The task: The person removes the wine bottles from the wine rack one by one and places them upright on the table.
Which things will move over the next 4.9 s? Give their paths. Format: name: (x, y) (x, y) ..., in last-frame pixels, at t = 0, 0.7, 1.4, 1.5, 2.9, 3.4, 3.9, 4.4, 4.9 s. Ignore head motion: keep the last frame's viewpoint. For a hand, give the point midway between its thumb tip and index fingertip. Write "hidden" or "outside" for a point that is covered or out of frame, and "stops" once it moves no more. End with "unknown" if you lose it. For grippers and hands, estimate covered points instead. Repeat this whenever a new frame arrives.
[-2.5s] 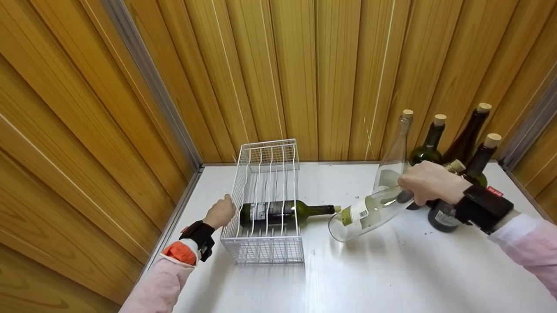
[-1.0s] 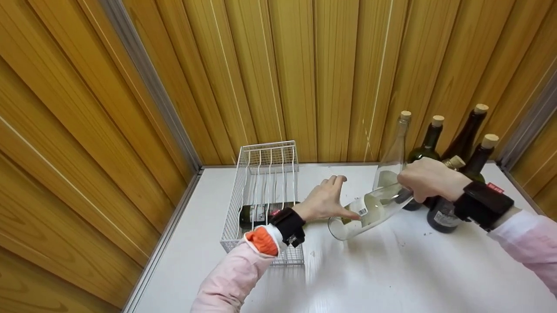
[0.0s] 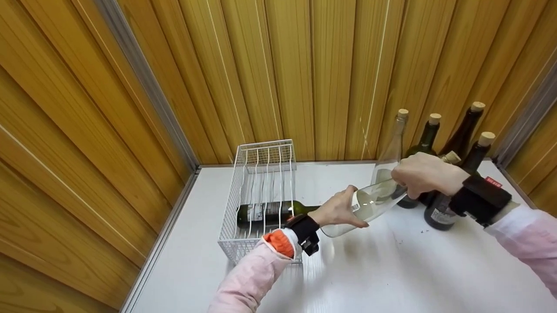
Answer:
clear glass wine bottle: (376, 199) (375, 201) (368, 193) (368, 193) (373, 196) (372, 197) (372, 197) (377, 196) (395, 190)
right hand: (417, 191) (412, 199) (380, 148) (384, 140) (374, 144) (367, 151) (371, 154) (378, 158) (400, 155)

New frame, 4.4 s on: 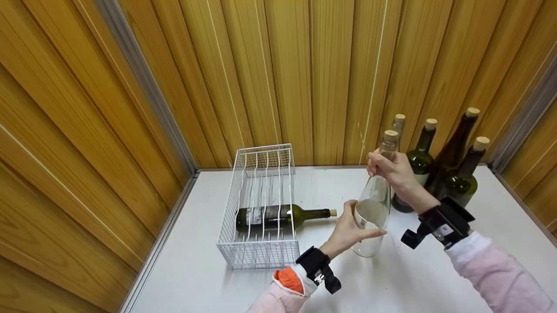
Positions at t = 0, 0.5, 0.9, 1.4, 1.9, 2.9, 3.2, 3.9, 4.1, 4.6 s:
clear glass wine bottle: (374, 200) (392, 194) (412, 190) (420, 188) stops
left hand: (376, 219) (366, 216) (362, 221) (361, 228) (361, 232) (361, 234) (360, 234) (362, 227) (360, 224) (335, 190)
right hand: (376, 162) (397, 159) (419, 154) (427, 152) (431, 153) (432, 155) (430, 154) (429, 149) (437, 137) (422, 134)

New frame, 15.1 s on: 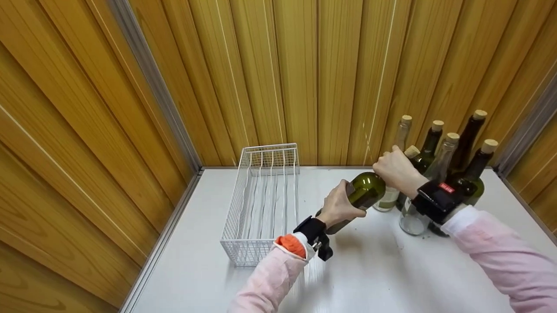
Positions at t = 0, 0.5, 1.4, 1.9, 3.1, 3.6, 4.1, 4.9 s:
dark green wine bottle: (361, 193) (362, 193) (359, 191) (365, 198) (380, 195) (392, 194) stops
right hand: (392, 176) (377, 166) (385, 134) (362, 150) (383, 156) (399, 158) stops

